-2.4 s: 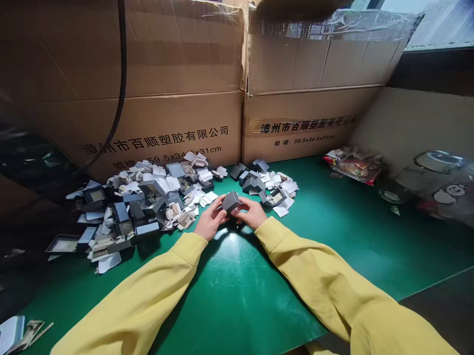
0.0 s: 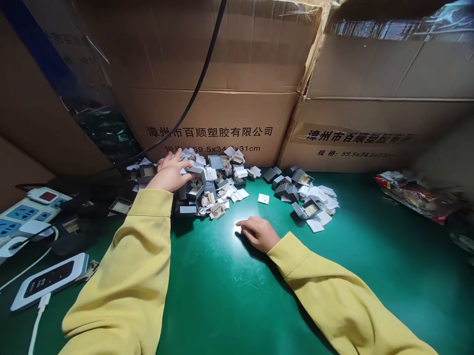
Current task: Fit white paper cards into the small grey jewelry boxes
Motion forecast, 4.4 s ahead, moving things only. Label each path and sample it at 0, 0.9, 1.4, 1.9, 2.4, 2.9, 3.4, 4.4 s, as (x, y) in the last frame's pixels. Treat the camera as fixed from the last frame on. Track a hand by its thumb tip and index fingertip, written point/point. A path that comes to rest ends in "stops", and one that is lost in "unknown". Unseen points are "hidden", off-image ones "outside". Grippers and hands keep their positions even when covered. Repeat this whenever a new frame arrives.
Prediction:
small grey hinged jewelry box: hidden (236, 205) (229, 201) (242, 208) (249, 207) stops
white paper card: hidden hidden (239, 191) (258, 192) (250, 205) (249, 210) stops
left hand: (191, 175)/(192, 170) (235, 194)/(234, 195) (225, 192)/(227, 191) (245, 199)/(242, 195) (246, 200)/(252, 196) (248, 200)/(253, 197) stops
right hand: (243, 230)/(235, 227) (254, 200)/(255, 194) (238, 195)/(239, 198) (260, 193)/(261, 194) (252, 211)/(250, 214) (254, 214)/(256, 220) (255, 216)/(253, 220) (252, 211)/(253, 214)

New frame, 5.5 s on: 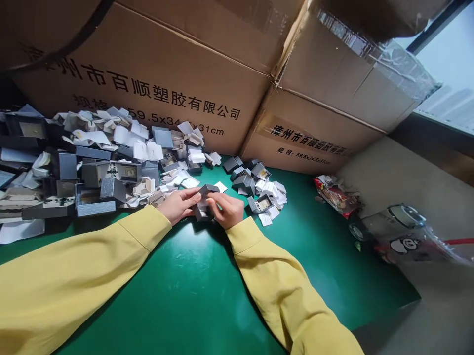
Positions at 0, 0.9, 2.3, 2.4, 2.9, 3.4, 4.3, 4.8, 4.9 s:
small grey hinged jewelry box: (206, 202) (200, 194) (200, 197) (201, 199) (204, 199) (208, 205) (177, 213) stops
white paper card: (204, 208) (198, 196) (199, 198) (199, 201) hidden hidden hidden hidden hidden
square white paper card: (220, 187) (221, 187) (221, 185) (211, 191) (203, 199) (206, 206) (177, 217) (177, 211) (178, 210)
folded white paper card: hidden hidden hidden hidden (190, 182) (190, 182) (181, 178) (205, 196) (204, 199)
left hand: (205, 193)/(209, 188) (194, 189)/(201, 186) (195, 190)/(201, 188) (196, 191)/(202, 188) (202, 191)/(205, 189) (205, 199)/(208, 193) (182, 197)/(188, 198) (181, 195)/(194, 197) (180, 195)/(194, 196)
right hand: (211, 198)/(207, 197) (219, 192)/(224, 181) (225, 190)/(223, 188) (220, 192)/(217, 191) (212, 193)/(207, 193) (211, 193)/(213, 191) (191, 178)/(187, 175) (216, 200)/(208, 197) (213, 202)/(205, 201)

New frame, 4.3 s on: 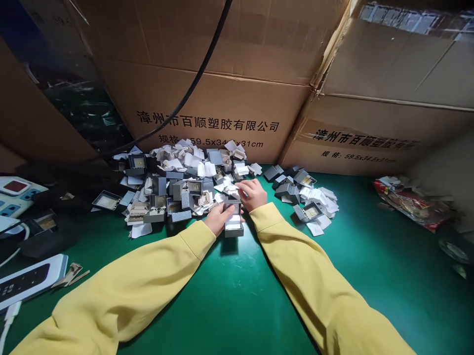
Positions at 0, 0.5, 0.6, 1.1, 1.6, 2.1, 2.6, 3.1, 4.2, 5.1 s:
small grey hinged jewelry box: (233, 219) (232, 218) (232, 218) (233, 221) (232, 216) (231, 217) (235, 223) (235, 223) (242, 211) (247, 214)
folded white paper card: (232, 188) (255, 204) (254, 207) (251, 214) (251, 207) (249, 206) (252, 207) (251, 206) (271, 205) (266, 204)
left hand: (237, 205)/(240, 206) (236, 203)/(244, 205) (235, 203)/(244, 204) (238, 207)/(245, 209) (235, 203)/(240, 200) (237, 204)/(241, 200) (241, 212)/(246, 206) (242, 212)/(248, 206) (249, 207)/(246, 193) (245, 217)/(247, 200)
right hand: (240, 188)/(235, 186) (264, 207)/(257, 204) (261, 209)/(254, 208) (262, 221)/(252, 220) (263, 212)/(253, 208) (251, 215)/(250, 200) (253, 215)/(250, 199) (252, 213)/(249, 198) (269, 214)/(271, 205) (264, 214)/(265, 199)

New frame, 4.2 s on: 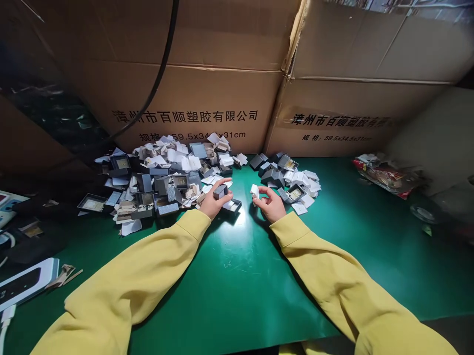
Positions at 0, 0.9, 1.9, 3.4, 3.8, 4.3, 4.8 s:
folded white paper card: (255, 191) (249, 191) (237, 201) (236, 203) (234, 204) (233, 201) (235, 205)
left hand: (233, 195)/(230, 183) (230, 204)/(231, 189) (233, 209)/(233, 190) stops
right hand: (253, 200)/(255, 191) (248, 200)/(248, 186) (239, 208)/(235, 197) (238, 212)/(238, 207) (239, 213)/(238, 207) (238, 215)/(235, 211) (240, 221)/(236, 214)

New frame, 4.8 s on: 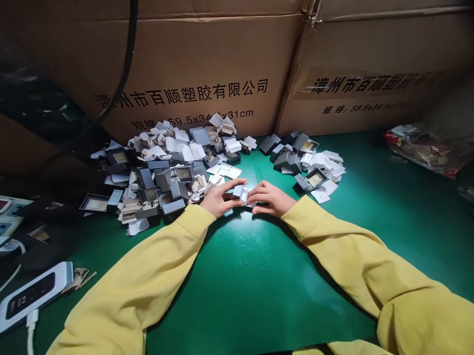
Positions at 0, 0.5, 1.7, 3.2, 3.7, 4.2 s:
left hand: (244, 203)/(246, 182) (246, 206)/(243, 186) (242, 201)/(243, 176) (239, 198)/(240, 174) (234, 193)/(241, 178) (233, 191)/(235, 178)
right hand: (253, 215)/(247, 206) (254, 207)/(251, 201) (249, 202)/(244, 197) (248, 201)/(240, 193) (242, 187)/(240, 188) (241, 184)/(245, 187)

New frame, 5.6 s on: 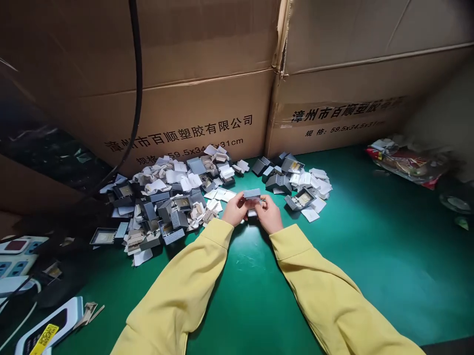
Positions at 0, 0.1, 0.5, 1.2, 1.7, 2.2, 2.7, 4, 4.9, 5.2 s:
small grey hinged jewelry box: (252, 201) (254, 202) (249, 205) (251, 203) (256, 207) (263, 218) (261, 208) (310, 171) hidden hidden
folded white paper card: (252, 212) (254, 211) (253, 216) (258, 209) (261, 216) (263, 223) hidden hidden hidden hidden
left hand: (252, 200)/(253, 195) (254, 201)/(256, 196) (252, 200)/(254, 198) (256, 213)/(255, 193) (260, 216)/(258, 196) (259, 216)/(266, 203) (259, 217)/(264, 200) (307, 177)/(315, 168) (201, 223)/(198, 205) (196, 221)/(188, 212)
right hand: (254, 200)/(256, 202) (255, 199)/(257, 203) (252, 204)/(256, 208) (259, 204)/(259, 207) (262, 208)/(263, 199) (267, 203)/(269, 204) (261, 213)/(259, 211) (319, 181)/(319, 173) (239, 215)/(248, 228) (241, 217)/(246, 228)

